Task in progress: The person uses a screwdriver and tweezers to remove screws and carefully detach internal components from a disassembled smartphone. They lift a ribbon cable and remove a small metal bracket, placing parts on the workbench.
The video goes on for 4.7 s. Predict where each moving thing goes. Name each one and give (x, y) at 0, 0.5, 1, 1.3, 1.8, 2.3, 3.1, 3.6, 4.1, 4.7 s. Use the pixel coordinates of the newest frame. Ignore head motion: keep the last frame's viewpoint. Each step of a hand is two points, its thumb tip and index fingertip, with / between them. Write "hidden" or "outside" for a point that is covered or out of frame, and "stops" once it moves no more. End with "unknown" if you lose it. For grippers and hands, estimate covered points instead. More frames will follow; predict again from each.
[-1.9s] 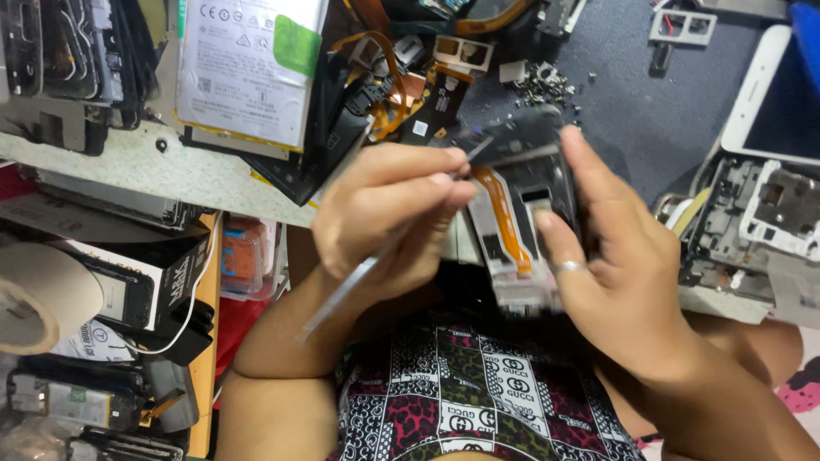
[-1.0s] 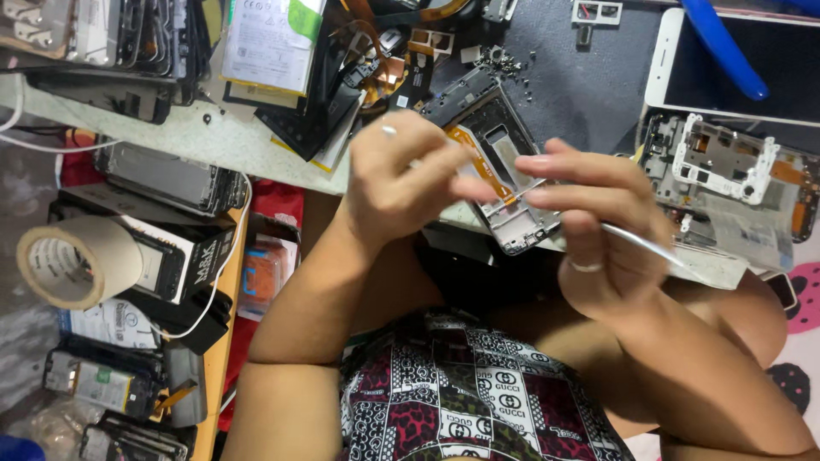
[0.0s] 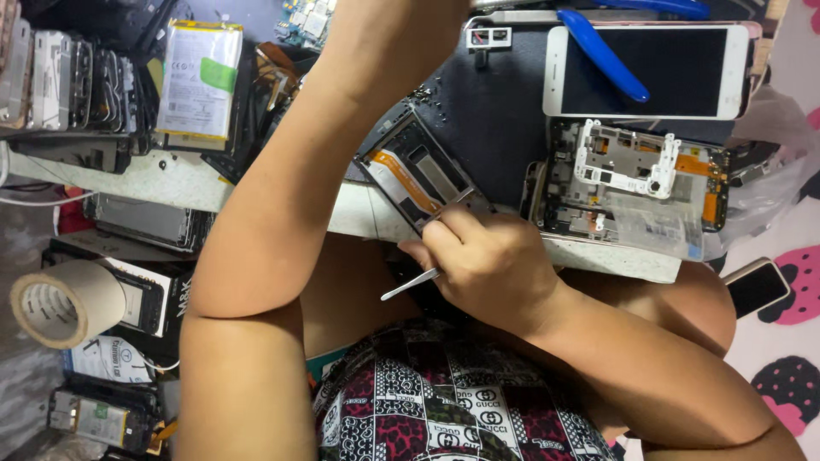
disassembled smartphone chassis: (420, 177) (429, 175) (422, 166) (410, 162) (415, 167) stops
thin metal pry tool: (429, 274) (437, 272) (435, 272) (417, 250) (413, 244) stops
precision screwdriver: hidden hidden hidden (326, 69) (301, 96) (325, 95) (341, 82) (350, 74) (354, 85) (353, 95)
black internal cover plate: (384, 127) (383, 125) (382, 123) (368, 121) (378, 119) stops
orange ribbon cable: (405, 181) (412, 180) (407, 176) (389, 164) stops
right hand: (410, 251)/(440, 252) (416, 242)/(445, 244) (415, 243)/(431, 223) (400, 233)/(401, 175) (395, 225)/(392, 167) (389, 219)/(386, 159) (389, 217)/(389, 160) (400, 220)/(393, 165) (392, 221)/(388, 165) (388, 212)/(384, 158)

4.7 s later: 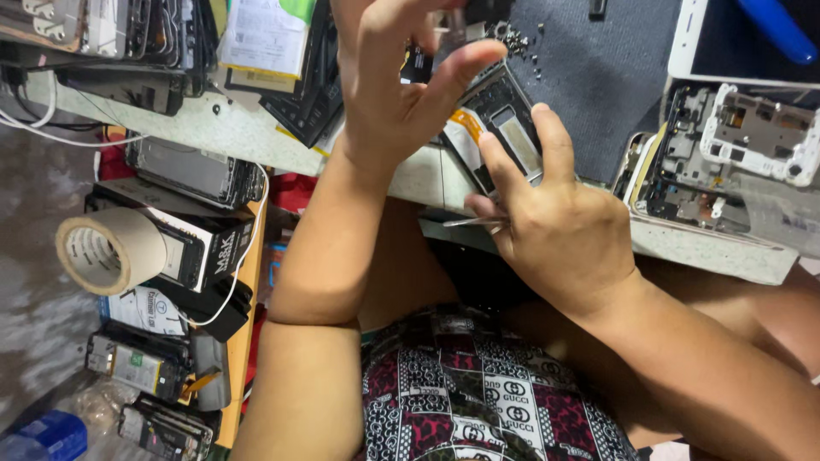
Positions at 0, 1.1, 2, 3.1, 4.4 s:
thin metal pry tool: (491, 222) (494, 224) (494, 223) (490, 172) (369, 173)
precision screwdriver: (455, 31) (446, 19) (445, 17) hidden hidden
black internal cover plate: (474, 67) (474, 67) (474, 67) hidden (454, 76)
left hand: (485, 37)/outside (470, 36)/outside (467, 36)/outside outside (389, 164)/(379, 148)
right hand: (465, 183)/(470, 118) (463, 199)/(472, 129) (461, 199)/(469, 129) (500, 186)/(500, 154) (468, 113)/(458, 78)

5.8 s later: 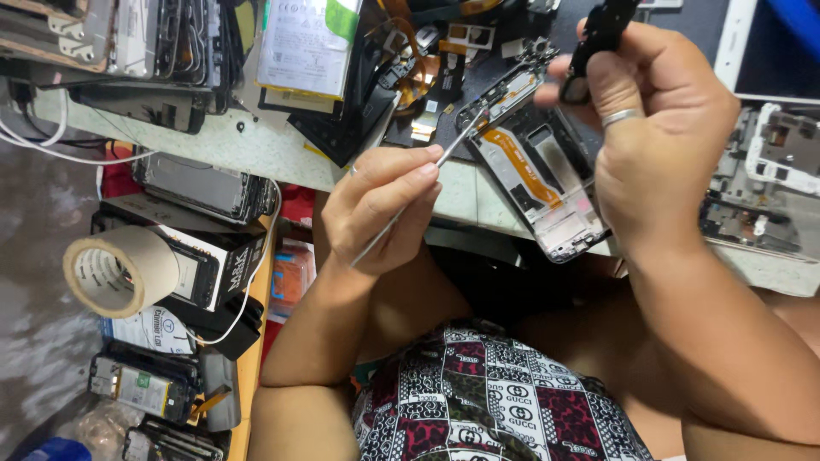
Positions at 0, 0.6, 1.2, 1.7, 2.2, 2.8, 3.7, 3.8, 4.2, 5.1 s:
thin metal pry tool: (420, 187) (459, 142) (370, 132) (342, 128) (347, 131) (348, 127) (346, 127) (352, 121) (358, 124) (383, 149)
black internal cover plate: (596, 45) (526, 107) (572, 78) hidden hidden hidden hidden (409, 25) (384, 58) (383, 72)
left hand: (437, 175)/(430, 165) (480, 121)/(489, 106) (389, 124)/(380, 102) (365, 129)/(352, 101) (375, 138)/(361, 115) (377, 142)/(363, 115) (378, 138)/(363, 116) (390, 131)/(365, 111) (406, 127)/(372, 121) (404, 123)/(393, 95)
right hand: (595, 47)/(585, 33) (555, 115)/(544, 69) (591, 103)/(587, 69) (465, 90)/(434, 90) unknown

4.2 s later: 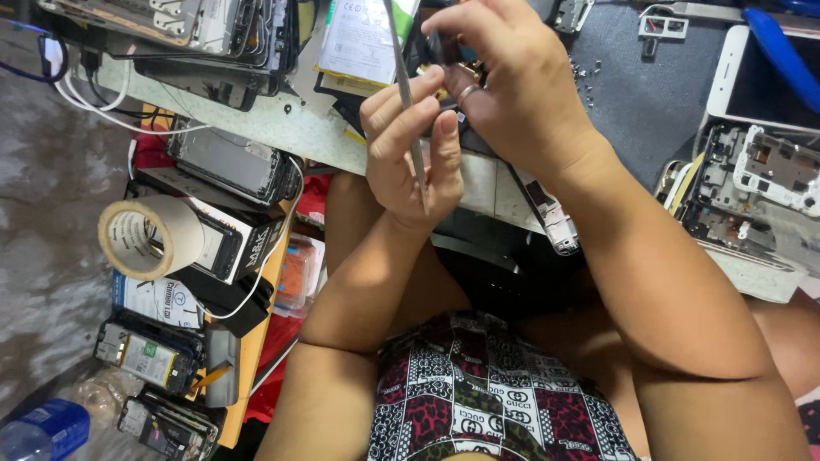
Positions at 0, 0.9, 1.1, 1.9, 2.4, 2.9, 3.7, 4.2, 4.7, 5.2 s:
disassembled smartphone chassis: (546, 207) (546, 207) (546, 141) (564, 143) (564, 143) (560, 148) (552, 149) stops
thin metal pry tool: (409, 105) (431, 130) (442, 116) (451, 127) (447, 121) (485, 192) (433, 161) (449, 141) (445, 118) (444, 90)
left hand: (451, 114)/(424, 103) (453, 108)/(450, 79) (464, 110)/(465, 86) (487, 116)/(475, 113) (490, 114)/(478, 114) (527, 178)/(504, 161) (472, 142)/(460, 127) (489, 126)/(477, 125) (480, 107)/(472, 116) (481, 85)/(477, 99)
right hand: (441, 58)/(427, 18) (507, 209)/(541, 136) (521, 202)/(548, 134) (520, 200)/(550, 132) (517, 202)/(550, 132) (518, 205)/(549, 136) (514, 206)/(544, 139) (512, 203)/(545, 137) (512, 201)/(543, 135) (509, 179)/(539, 137)

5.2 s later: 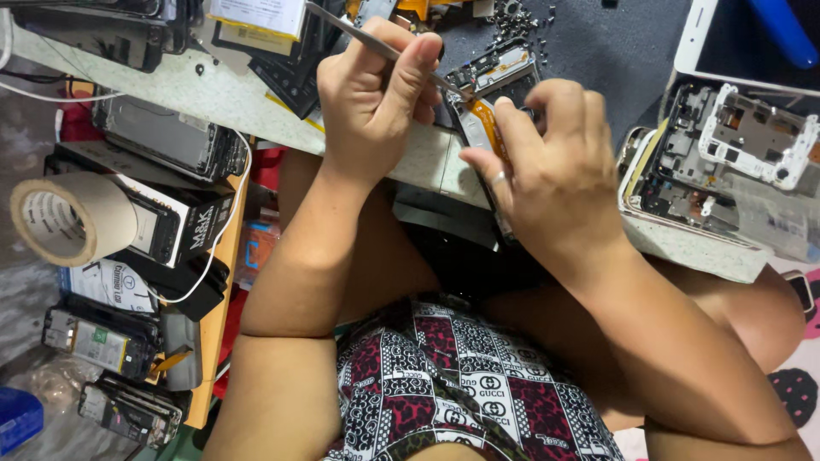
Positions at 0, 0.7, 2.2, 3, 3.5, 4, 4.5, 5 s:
disassembled smartphone chassis: (502, 115) (492, 127) (513, 139) (506, 152) (510, 146) (507, 145) (523, 149) (523, 149)
thin metal pry tool: (388, 53) (387, 77) (390, 85) (411, 96) (407, 76) (403, 80) (406, 90) (407, 91)
orange ribbon cable: (488, 125) (474, 102) hidden hidden hidden (479, 99) (502, 143) (502, 143)
left hand: (429, 46)/(429, 64) (426, 55)/(418, 72) (432, 61)/(426, 71) (456, 73)/(439, 85) (450, 62)/(445, 75) (445, 61)/(435, 73) (448, 66)/(431, 84) (452, 66)/(435, 86)
right hand: (470, 156)/(500, 107) (474, 111)/(479, 88) (489, 106)/(479, 87) (489, 102)/(486, 97) (472, 102)/(488, 94) (488, 97)/(497, 89) (521, 84)/(536, 92) (638, 16)/(649, 17)

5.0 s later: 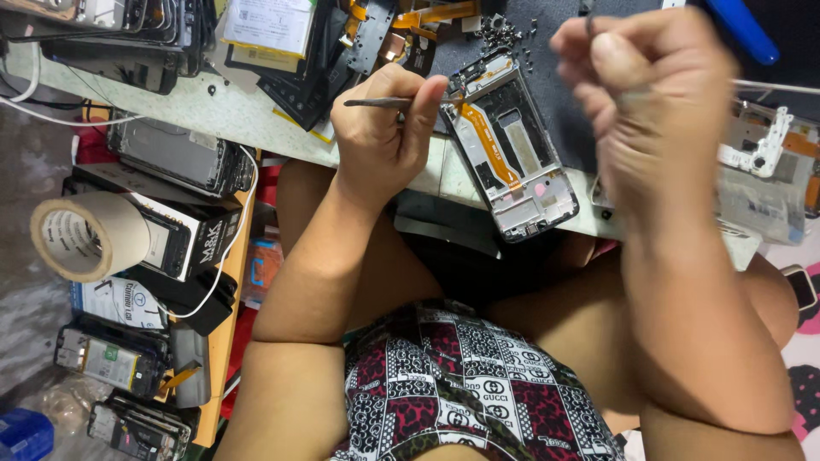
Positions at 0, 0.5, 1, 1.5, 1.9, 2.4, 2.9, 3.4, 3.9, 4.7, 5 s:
thin metal pry tool: (401, 102) (401, 101) (398, 103) (397, 102) (400, 106) (382, 172) (469, 263) (452, 244) (452, 209) (448, 195) (418, 175)
small dark metal bracket: (589, 23) hidden hidden hidden (571, 145) hidden hidden hidden hidden hidden hidden
orange ribbon cable: (491, 146) (491, 146) (491, 146) (491, 146) (491, 146) (491, 146) (488, 147) (491, 149) (486, 141) (565, 62) (553, 85)
left hand: (442, 78)/(427, 97) (444, 76)/(429, 97) (442, 80)/(427, 99) (442, 80)/(427, 96) (444, 85)/(429, 100) (450, 140)/(441, 140) (497, 263)/(484, 240) (481, 251)/(474, 224) (479, 211)/(471, 193) (475, 196)/(468, 184) (450, 183)/(445, 156)
right hand: (608, 27)/(618, 27) outside/(787, 86) (692, 97)/(715, 96) (714, 123)/(685, 94) (649, 154)/(630, 126) (538, 195)/(528, 194) (539, 184)/(523, 183) (542, 183)/(534, 185) (529, 150)/(530, 141) (614, 111)/(630, 108) (614, 134)/(641, 125)

